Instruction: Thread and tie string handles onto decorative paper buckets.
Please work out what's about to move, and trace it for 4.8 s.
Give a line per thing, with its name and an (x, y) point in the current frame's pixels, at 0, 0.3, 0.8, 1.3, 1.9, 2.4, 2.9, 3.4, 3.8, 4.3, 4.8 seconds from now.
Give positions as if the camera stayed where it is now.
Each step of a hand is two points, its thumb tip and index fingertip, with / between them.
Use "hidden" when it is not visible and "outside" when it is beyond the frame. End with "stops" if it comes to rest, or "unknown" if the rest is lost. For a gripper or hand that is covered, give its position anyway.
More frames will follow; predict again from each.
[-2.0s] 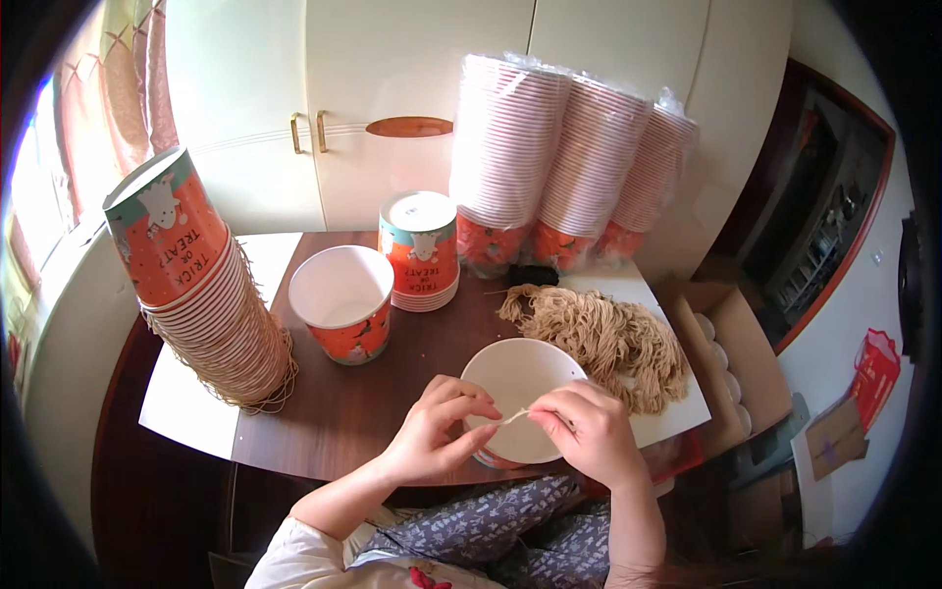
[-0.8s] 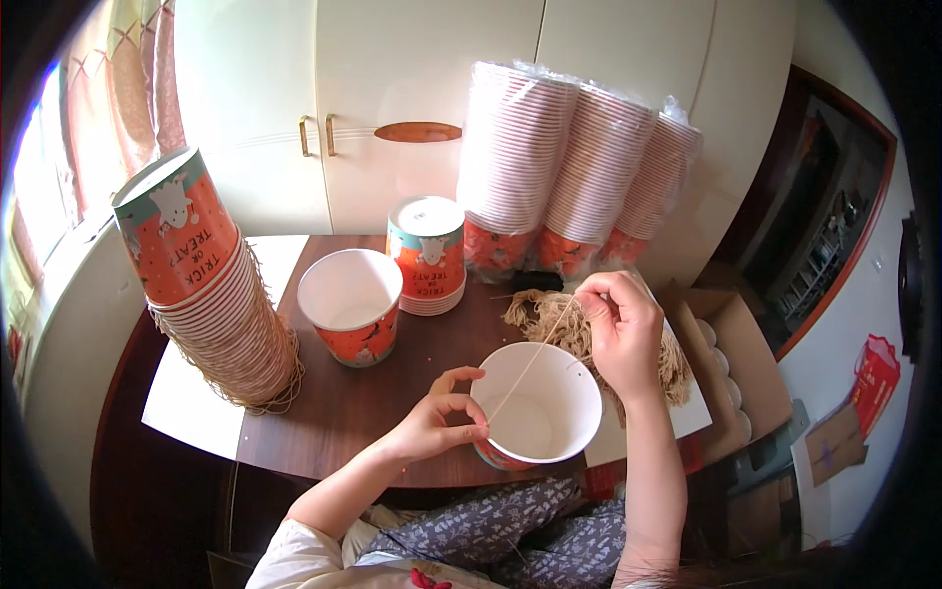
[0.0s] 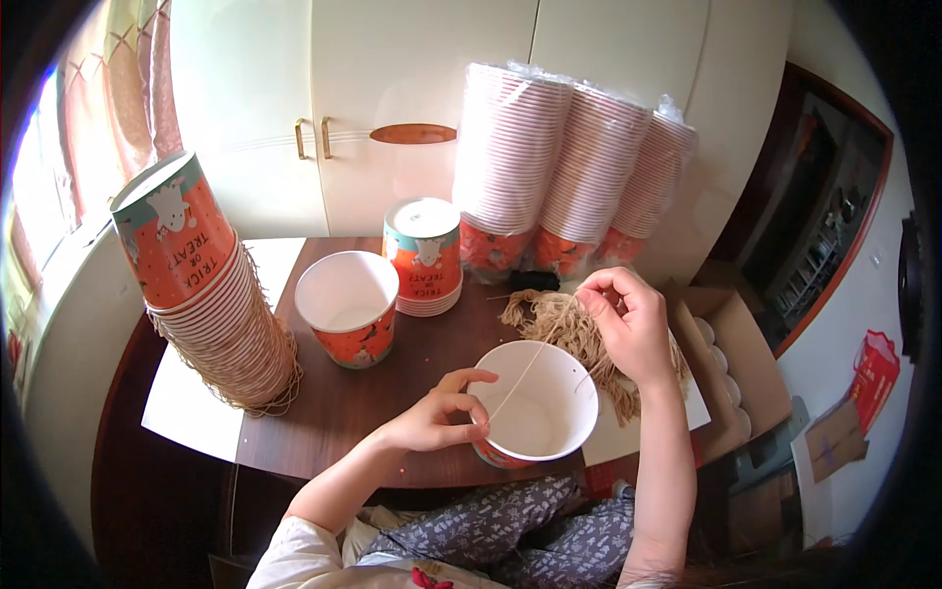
orange Halloween paper bucket: (531, 406) (531, 405) (479, 413) (467, 410) (541, 413) (561, 406) (560, 403) (562, 403) (563, 403) (556, 401) (553, 409)
piece of tan twine: (531, 361) (545, 365) (592, 374) (583, 388) (586, 431) hidden hidden hidden hidden hidden hidden
left hand: (481, 437)/(483, 430) (468, 412)/(470, 413) (458, 345)/(459, 351) (431, 345)/(433, 349) (470, 433)/(474, 385) (497, 440)/(506, 390) (502, 445)/(511, 394) unknown
right hand: (583, 290)/(586, 292) (615, 319)/(618, 318) (680, 381)/(677, 377) (685, 426)/(682, 391) (559, 469)/(567, 449) (536, 453)/(534, 445) (540, 459)/(544, 449) (540, 459)/(541, 452) (540, 460)/(540, 453) (528, 471)/(530, 461) (526, 482)/(521, 468)

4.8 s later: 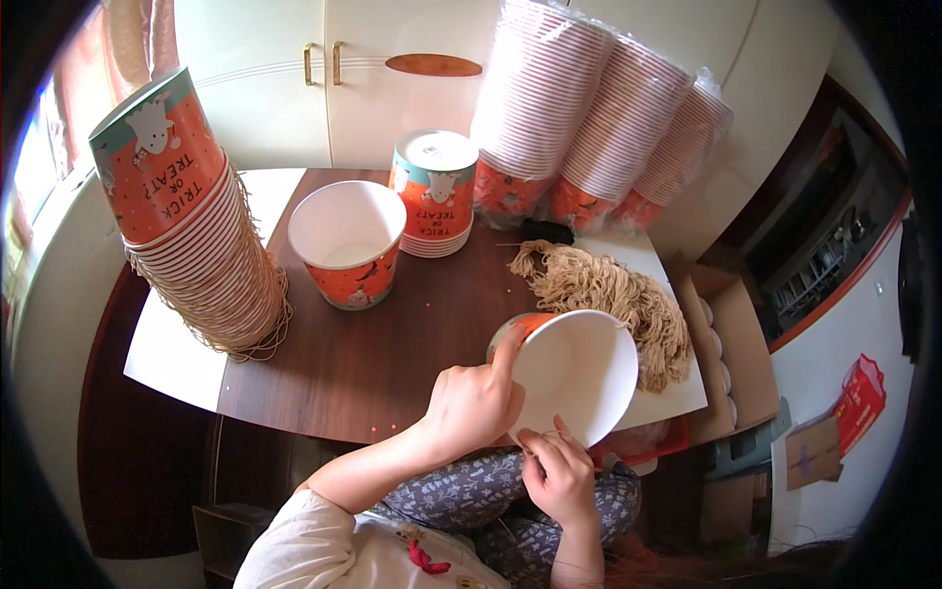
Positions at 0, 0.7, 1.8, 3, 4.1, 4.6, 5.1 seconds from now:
orange Halloween paper bucket: (567, 375) (569, 344) (537, 365) stops
piece of tan twine: hidden (606, 298) (553, 351) (524, 355) (488, 388) (504, 362) (490, 379)
left hand: (506, 385)/(512, 326) (519, 419)/(541, 408) (494, 358)/(496, 350) (518, 339)/(514, 332) (492, 354)/(494, 365) (489, 369)/(490, 371) (484, 376)/(480, 367)
right hand: (527, 451)/(524, 436) (550, 390)/(547, 385) (557, 379)/(568, 327) (531, 347)/(530, 333) (494, 421)/(505, 413) (494, 399)/(505, 383) (487, 390)/(492, 384)

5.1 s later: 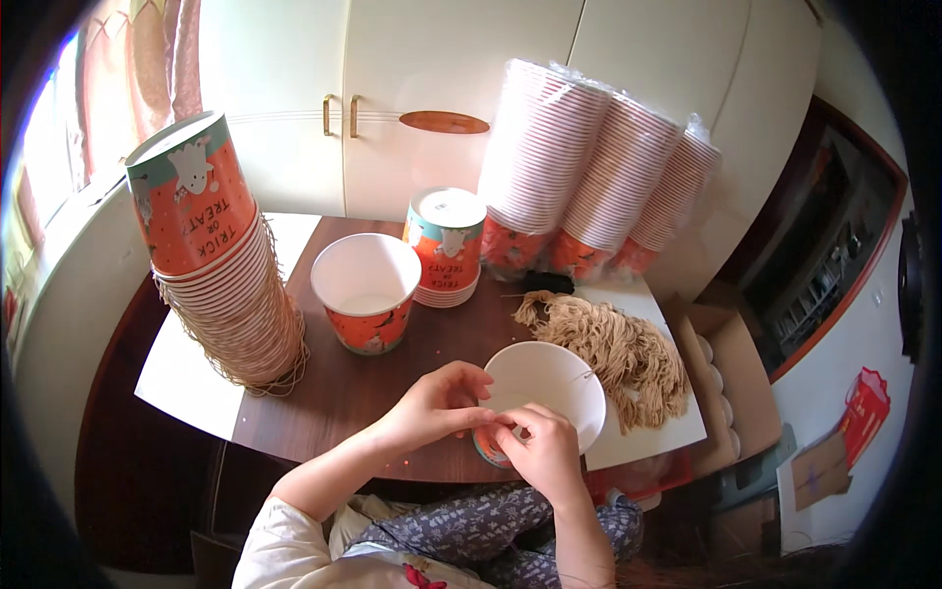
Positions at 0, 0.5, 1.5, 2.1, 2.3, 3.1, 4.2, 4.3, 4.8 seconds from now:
left hand: (491, 414)/(488, 406) (477, 431)/(478, 419) (474, 409)/(475, 400) (475, 412)/(472, 405) (471, 409)/(473, 397) (472, 410)/(474, 396) (484, 412)/(487, 407) stops
right hand: (494, 427)/(499, 421) (494, 424)/(500, 419) (490, 410)/(492, 405) (491, 413)/(494, 407) (490, 416)/(494, 411) (491, 414)/(498, 409) (500, 403)/(507, 399) stops

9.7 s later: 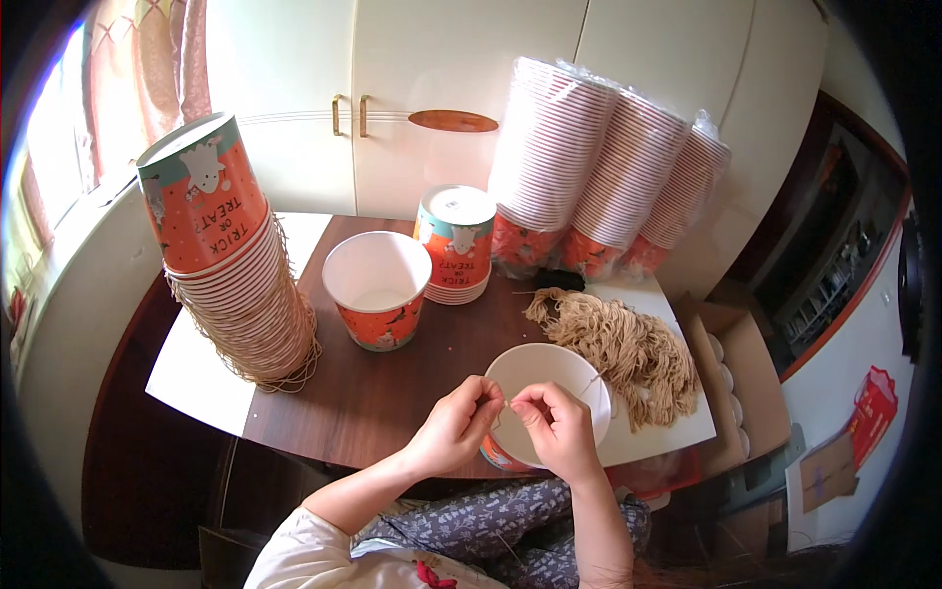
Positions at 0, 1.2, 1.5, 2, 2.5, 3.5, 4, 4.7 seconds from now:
orange Halloween paper bucket: (545, 405) (545, 405) (545, 405) (545, 405) (545, 405) (529, 415) stops
piece of tan twine: (506, 402) (514, 410) (513, 410) (523, 390) (530, 377) (535, 376) (538, 372) (544, 377)
left hand: (497, 406)/(496, 400) (501, 416)/(504, 409) (498, 417)/(503, 410) (508, 401)/(510, 385) (517, 389)/(513, 379) (478, 427)/(473, 419) (475, 418)/(473, 410) (466, 399)/(463, 400)
right hand: (515, 402)/(521, 401) (524, 398)/(528, 403) (526, 398)/(530, 400) (533, 391)/(538, 376) (533, 378)/(547, 367) (602, 327)/(607, 329) (608, 328)/(613, 330) (621, 352)/(628, 351)

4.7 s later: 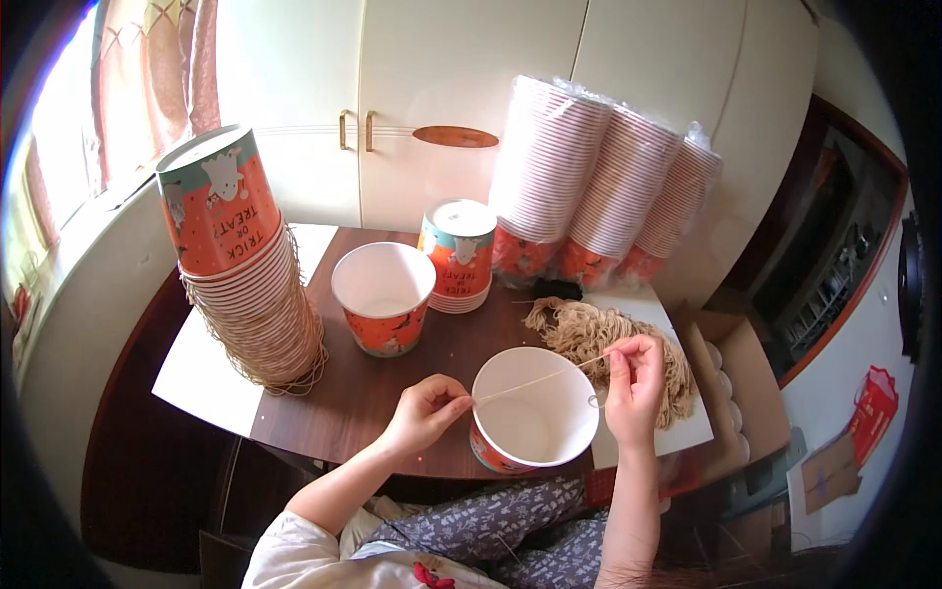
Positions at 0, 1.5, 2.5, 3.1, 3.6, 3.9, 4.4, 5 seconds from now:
orange Halloween paper bucket: (531, 411) (324, 174) (232, 173) (222, 196) (212, 200) stops
piece of tan twine: (542, 378) (324, 337) (244, 282) hidden hidden hidden hidden hidden
orange Halloween paper bucket: (384, 297) (384, 297) (384, 297) (384, 297) (384, 297) (384, 297) (381, 298) (439, 359)
left hand: (468, 401)/(465, 402) (248, 257)/(212, 274) (180, 254)/(178, 246) (208, 184)/(201, 150) outside unknown
right hand: (614, 352)/(620, 351) (415, 390)/(400, 371) (290, 302)/(283, 291) (296, 373)/(278, 344) outside/(667, 558) outside (562, 374)/(554, 360) (534, 315)/(534, 309)

